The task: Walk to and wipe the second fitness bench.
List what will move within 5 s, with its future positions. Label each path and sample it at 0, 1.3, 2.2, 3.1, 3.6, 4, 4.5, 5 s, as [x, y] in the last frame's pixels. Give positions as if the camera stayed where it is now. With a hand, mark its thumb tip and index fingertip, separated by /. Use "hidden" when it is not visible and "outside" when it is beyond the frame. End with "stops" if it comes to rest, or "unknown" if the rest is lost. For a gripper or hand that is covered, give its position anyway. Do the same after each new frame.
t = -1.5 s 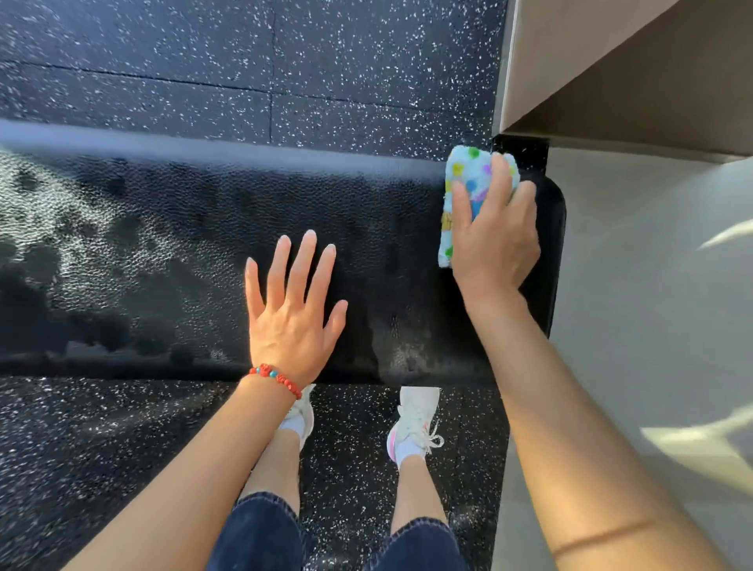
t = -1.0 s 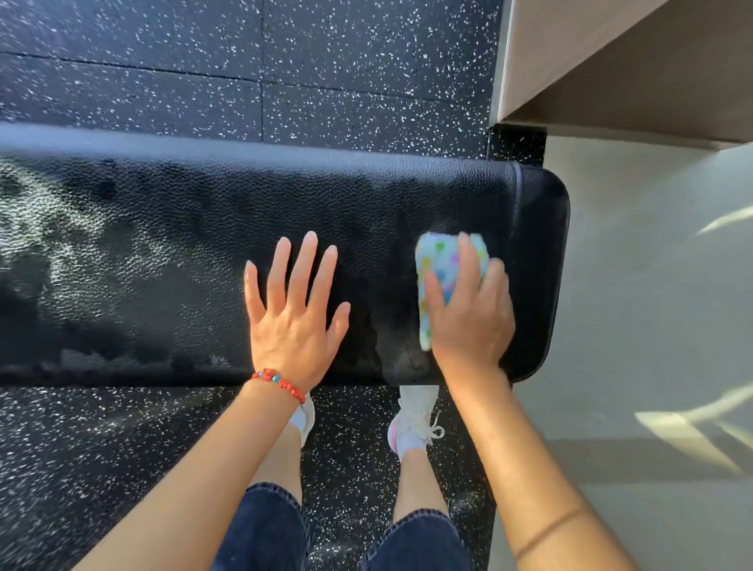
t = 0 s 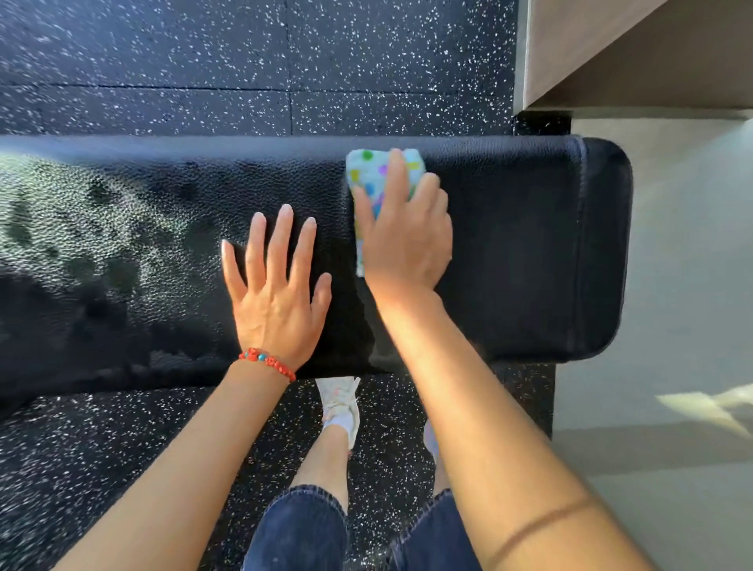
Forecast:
light blue polka-dot cloth: [374, 195] [371, 276] [364, 255] [320, 176] [178, 189] [156, 260] [261, 277] [258, 312]
left hand: [318, 270]/[303, 217] [292, 290]/[272, 240] [212, 309]/[182, 259] [135, 301]/[104, 249] [82, 305]/[49, 253] [77, 306]/[44, 255] [59, 318]/[23, 269] outside
right hand: [368, 189]/[403, 171] [363, 268]/[394, 241] [347, 247]/[393, 225] [298, 165]/[343, 134] [154, 179]/[204, 144] [137, 256]/[183, 229] [242, 273]/[286, 251] [242, 308]/[297, 288]

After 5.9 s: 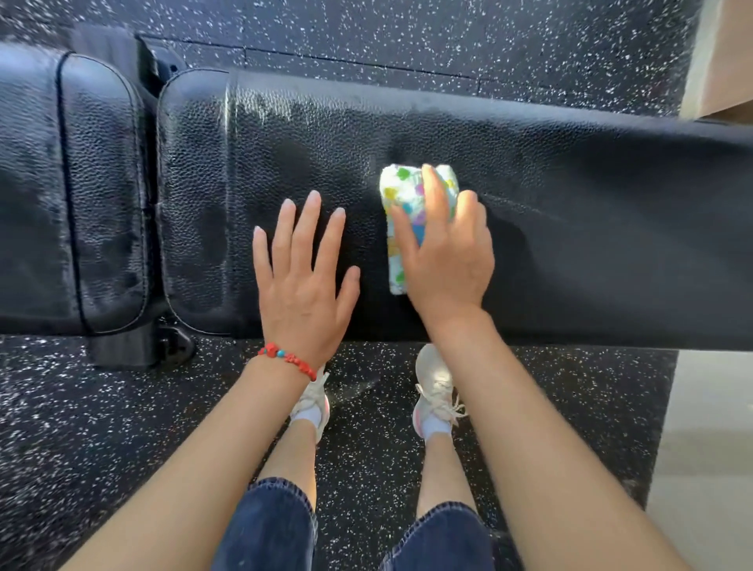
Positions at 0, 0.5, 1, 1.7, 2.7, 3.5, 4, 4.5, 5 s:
light blue polka-dot cloth: [411, 212] [350, 157] [391, 135] [279, 171] [272, 134] [204, 130] [126, 265] [77, 181] outside
left hand: [348, 259]/[333, 208] [282, 224]/[260, 170] [281, 228]/[262, 174] [232, 238]/[206, 186] [149, 241]/[113, 182] [82, 247]/[46, 189] [27, 239]/[3, 182] outside outside
right hand: [399, 199]/[430, 173] [339, 145]/[373, 124] [385, 121]/[422, 106] [262, 158]/[302, 133] [248, 116]/[294, 90] [173, 113]/[232, 88] [91, 250]/[150, 219] [40, 171]/[93, 139] outside

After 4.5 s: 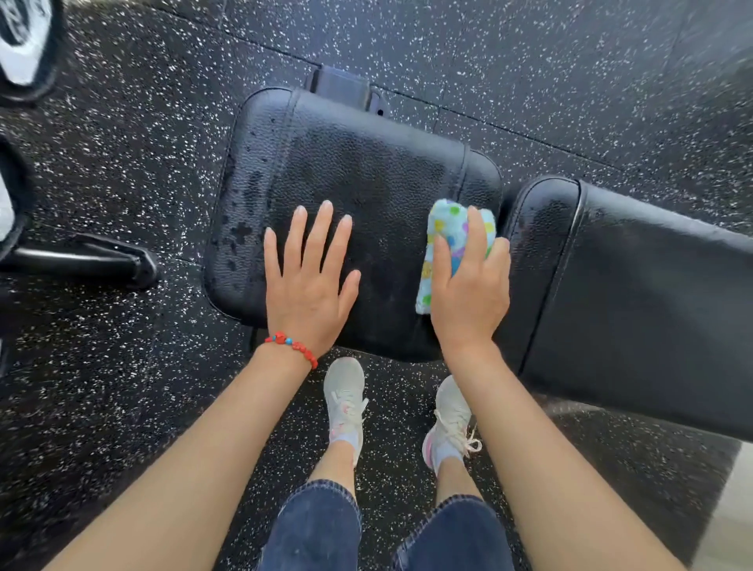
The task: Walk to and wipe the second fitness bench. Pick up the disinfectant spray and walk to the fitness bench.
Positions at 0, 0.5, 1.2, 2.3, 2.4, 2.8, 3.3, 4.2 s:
light blue polka-dot cloth: [453, 247] [375, 197] [304, 193] [316, 276] [390, 283] [453, 233] [427, 323] outside
left hand: [351, 265]/[341, 216] [306, 272]/[269, 235] [271, 279]/[238, 246] [250, 290]/[241, 248] [256, 290]/[241, 246] [294, 289]/[269, 243] [296, 338]/[273, 290] outside
right hand: [439, 238]/[469, 217] [361, 189]/[380, 157] [286, 188]/[302, 152] [310, 270]/[335, 245] [379, 274]/[407, 252] [442, 224]/[477, 203] [411, 315]/[437, 282] outside/[268, 491]

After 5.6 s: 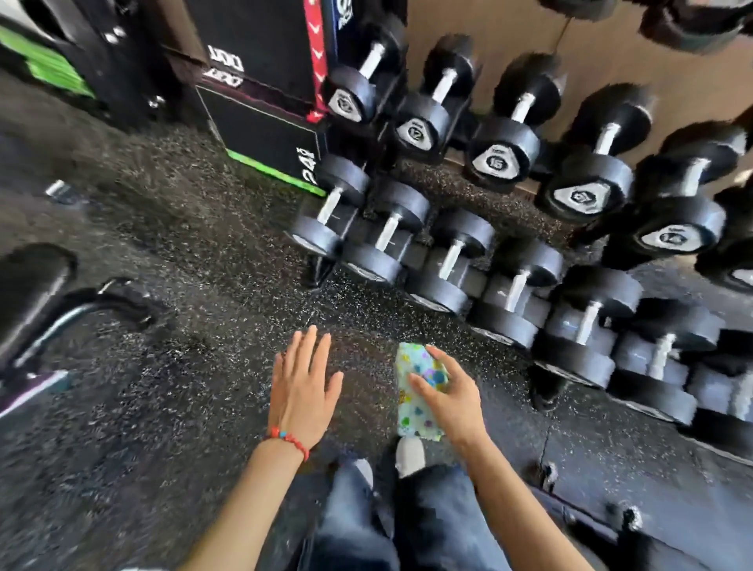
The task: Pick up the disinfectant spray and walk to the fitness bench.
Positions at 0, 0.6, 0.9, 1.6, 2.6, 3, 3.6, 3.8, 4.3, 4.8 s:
light blue polka-dot cloth: [419, 389] [300, 253] [242, 213] [148, 101] outside outside outside outside outside outside
left hand: [335, 372]/[324, 337] [229, 295]/[202, 281] [174, 243]/[149, 232] [80, 116]/[64, 109] outside outside outside outside outside outside
right hand: [410, 378]/[422, 349] [286, 247]/[284, 224] [227, 206]/[228, 188] [136, 91]/[141, 80] outside outside outside outside outside outside

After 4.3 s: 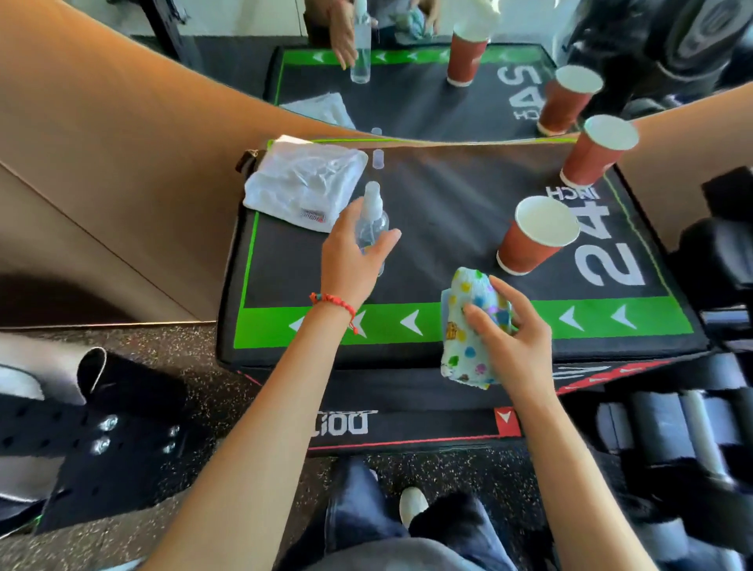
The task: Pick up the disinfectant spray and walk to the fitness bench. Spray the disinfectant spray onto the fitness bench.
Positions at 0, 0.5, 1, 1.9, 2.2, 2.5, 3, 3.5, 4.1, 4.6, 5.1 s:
light blue polka-dot cloth: [472, 327] [501, 361] [626, 548] outside hidden hidden hidden hidden hidden hidden hidden
clear spray bottle: [372, 227] [404, 272] [561, 444] outside hidden hidden hidden outside outside outside hidden
left hand: [394, 229]/[371, 207] [421, 242]/[418, 257] [623, 417]/[586, 438] unknown
right hand: [466, 308]/[485, 279] [502, 341]/[530, 316] [635, 523]/[685, 518] unknown

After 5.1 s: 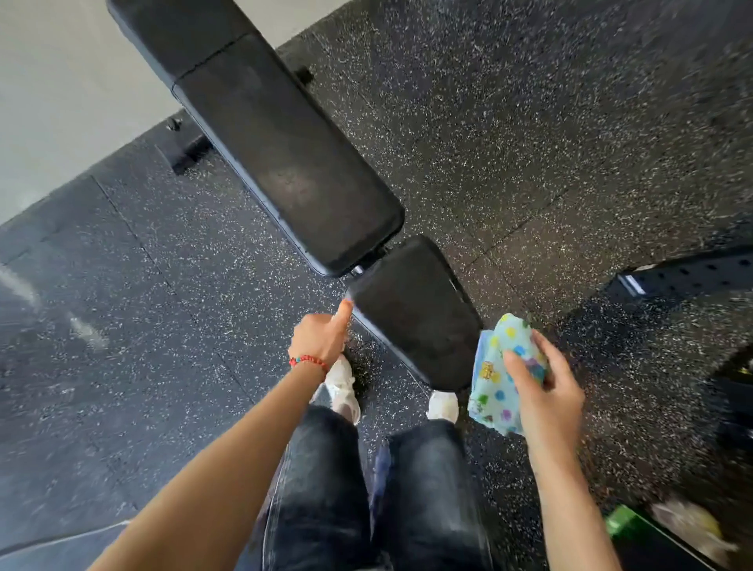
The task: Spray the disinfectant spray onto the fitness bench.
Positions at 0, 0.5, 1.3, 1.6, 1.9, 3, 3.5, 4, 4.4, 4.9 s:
light blue polka-dot cloth: [502, 374] [464, 300] [342, 189] [273, 143] [248, 98] outside outside outside outside outside
clear spray bottle: [332, 353] [287, 307] [207, 197] [155, 141] [129, 109] outside outside outside outside outside
left hand: [345, 295]/[341, 337] [303, 240]/[297, 282] [228, 144]/[219, 178] [173, 87]/[180, 133] [150, 59]/[146, 93] outside outside outside outside outside
right hand: [505, 351]/[528, 330] [465, 280]/[485, 258] [342, 171]/[364, 151] [277, 129]/[298, 109] [249, 80]/[274, 66] outside outside outside outside outside

